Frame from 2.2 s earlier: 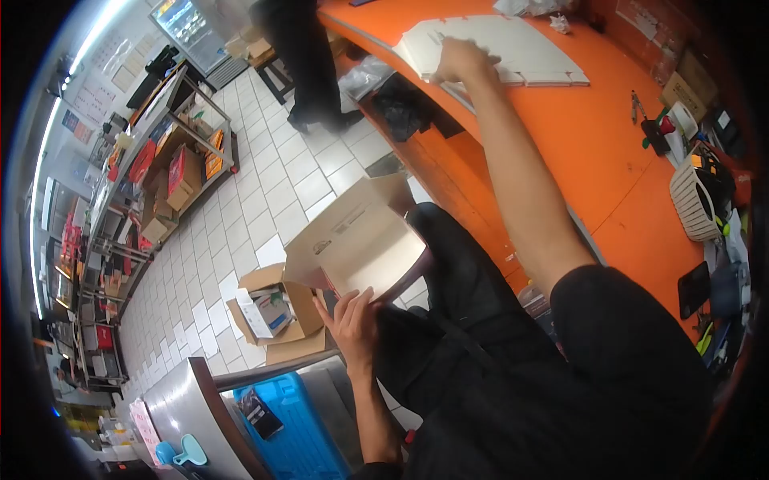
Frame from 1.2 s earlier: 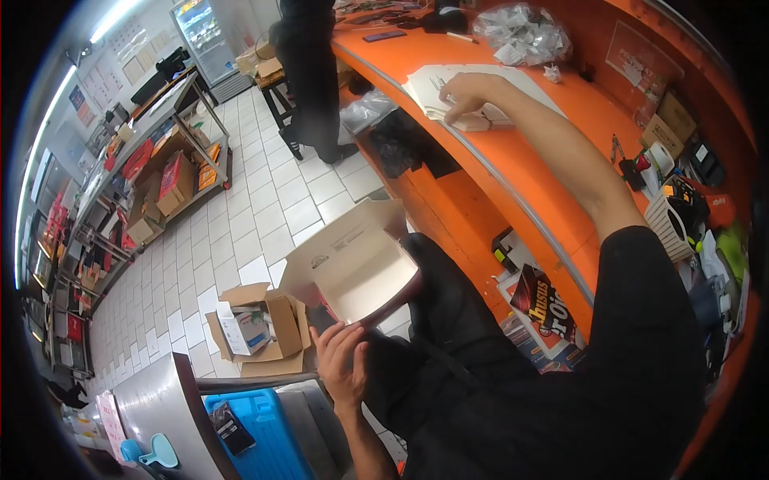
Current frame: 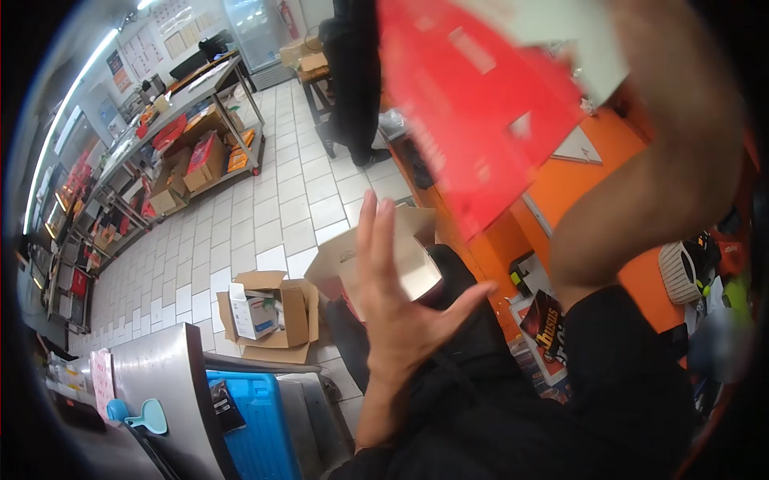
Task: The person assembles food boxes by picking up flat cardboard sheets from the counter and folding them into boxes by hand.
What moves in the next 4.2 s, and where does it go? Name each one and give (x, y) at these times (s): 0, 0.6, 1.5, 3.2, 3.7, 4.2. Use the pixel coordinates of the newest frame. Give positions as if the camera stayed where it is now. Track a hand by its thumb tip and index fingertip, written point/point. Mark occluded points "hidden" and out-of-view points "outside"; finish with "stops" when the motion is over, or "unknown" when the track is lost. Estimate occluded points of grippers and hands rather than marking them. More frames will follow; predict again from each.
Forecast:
bunch of flat cardboard box blanks: (499, 96) (280, 223) (413, 330) (418, 299) (333, 305) (318, 283)
left hand: (477, 272)/(387, 204) (290, 395)/(230, 385) (365, 395)/(347, 377) (416, 394)/(414, 378) (342, 371)/(287, 384) (323, 370)/(289, 367)
right hand: outside (410, 244)/(409, 182) (493, 334)/(474, 304) (471, 314)/(468, 273) (421, 321)/(428, 275) (410, 312)/(396, 277)

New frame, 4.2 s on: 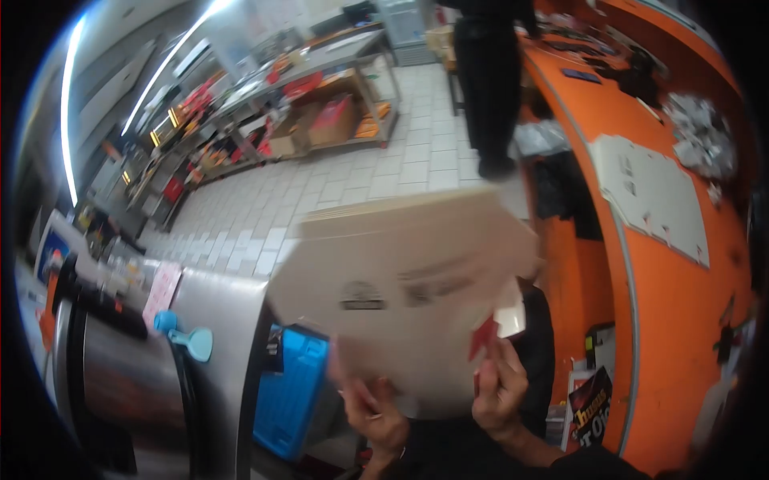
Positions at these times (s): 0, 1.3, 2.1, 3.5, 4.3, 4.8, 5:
bunch of flat cardboard box blanks: (411, 306) (396, 294) (403, 289) (448, 341) (448, 339) (566, 192) (657, 158)
left hand: (380, 378)/(350, 362) (392, 362)/(389, 340) (412, 351)/(411, 332) (334, 383)/(337, 325) (482, 411)/(470, 355) (343, 408)/(350, 319) (357, 397)/(384, 344)
right hand: (480, 367)/(483, 329) (535, 345)/(533, 349) (463, 376)/(462, 369) (515, 321)/(519, 301) (467, 376)/(503, 333) (634, 256)/(634, 239) (683, 213)/(678, 203)

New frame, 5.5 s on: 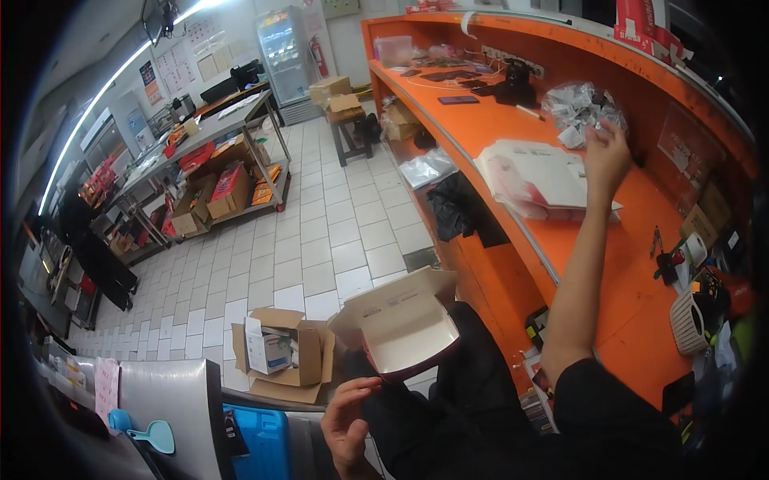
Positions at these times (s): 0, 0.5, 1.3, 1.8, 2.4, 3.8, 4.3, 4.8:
red and white cardboard box blank: hidden (549, 175) (554, 168) (556, 151) (435, 124) (298, 395) (340, 439) (326, 462)
left hand: (362, 423)/(364, 389) (372, 429)/(372, 399) (380, 430)/(380, 400) (372, 431)/(371, 402) (359, 422)/(354, 384) (347, 418)/(333, 392) outside/(374, 475) outside/(376, 474)
right hand: (593, 130)/(604, 123) (602, 212)/(612, 206) (612, 172)/(626, 169) (600, 156)/(606, 147) (481, 187)/(469, 151) (367, 423)/(355, 397) (374, 450)/(344, 444) (384, 462)/(360, 465)

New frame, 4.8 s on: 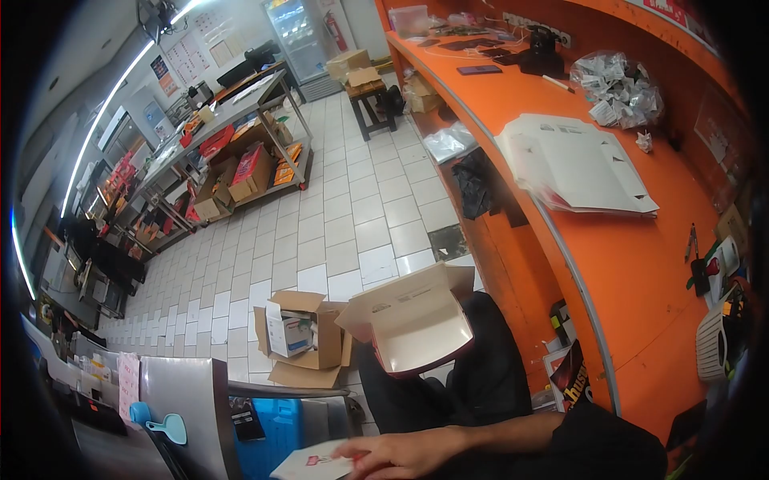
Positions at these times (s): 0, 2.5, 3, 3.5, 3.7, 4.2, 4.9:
red and white cardboard box blank: (318, 463) hidden (319, 442) (311, 440) (305, 423) (286, 414) (399, 342)

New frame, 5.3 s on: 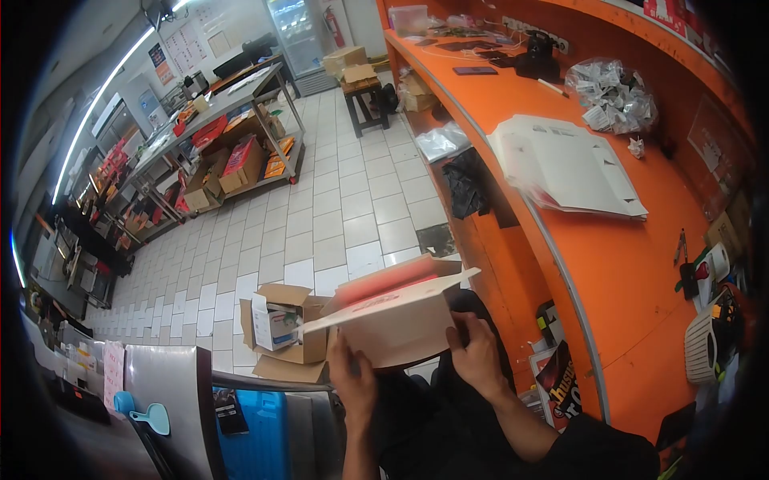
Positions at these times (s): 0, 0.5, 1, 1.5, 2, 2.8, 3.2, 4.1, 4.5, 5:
stack of nested red food boxes: (390, 275) (390, 275) (390, 275) (394, 319) (372, 330) (375, 341) (394, 330) (379, 335) (393, 332) (403, 311)
red and white cardboard box blank: (392, 322) (393, 321) (396, 313) (397, 308) (408, 306) (398, 327) (410, 319) (397, 318) (402, 323) (399, 301)
left hand: (362, 350)/(346, 331) (363, 353)/(355, 330) (365, 344)/(351, 331) (344, 325)/(336, 320) (345, 317)/(347, 311) (346, 324)/(345, 317) (340, 323)/(333, 316) (338, 321)/(315, 314) (392, 375)/(385, 369) (389, 356)/(388, 354)
right hand: (457, 328)/(458, 317) (456, 331)/(453, 308) (445, 289)/(443, 280) (448, 289)/(450, 286) (339, 324)/(352, 316) (379, 322)/(386, 318) (453, 281)/(469, 261) (369, 334)/(374, 330) (458, 290)/(466, 291) (445, 269)/(444, 282)

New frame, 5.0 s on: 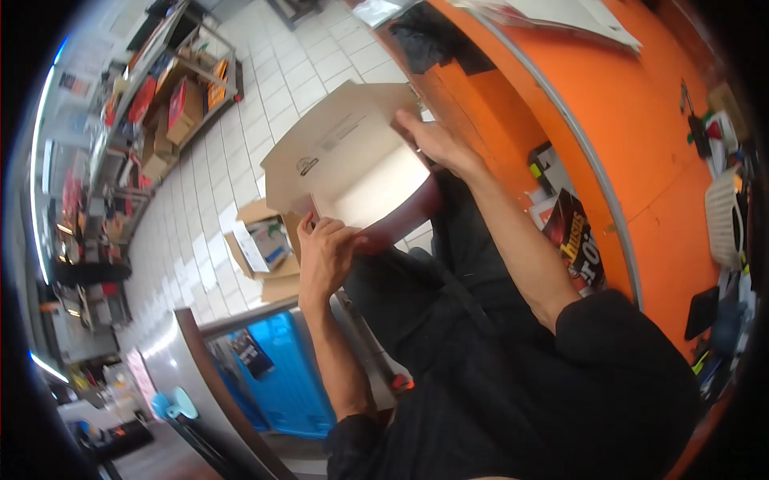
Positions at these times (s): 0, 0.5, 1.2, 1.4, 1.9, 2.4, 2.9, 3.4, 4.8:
red and white cardboard box blank: (562, 13) (562, 13) (562, 13) (562, 13) outside hidden (221, 370) (244, 287) (303, 362)
left hand: (362, 238)/(361, 236) (359, 231)/(355, 227) (375, 219)/(374, 216) (377, 215)/(373, 215) (356, 235)/(355, 221) (269, 278)/(298, 238) (272, 390)/(262, 317) (284, 345)/(267, 337) (276, 364)/(277, 336)
right hand: (400, 117)/(406, 135) (383, 123)/(402, 137) (437, 29)/(440, 15) outside (516, 2)/(533, 9) unknown

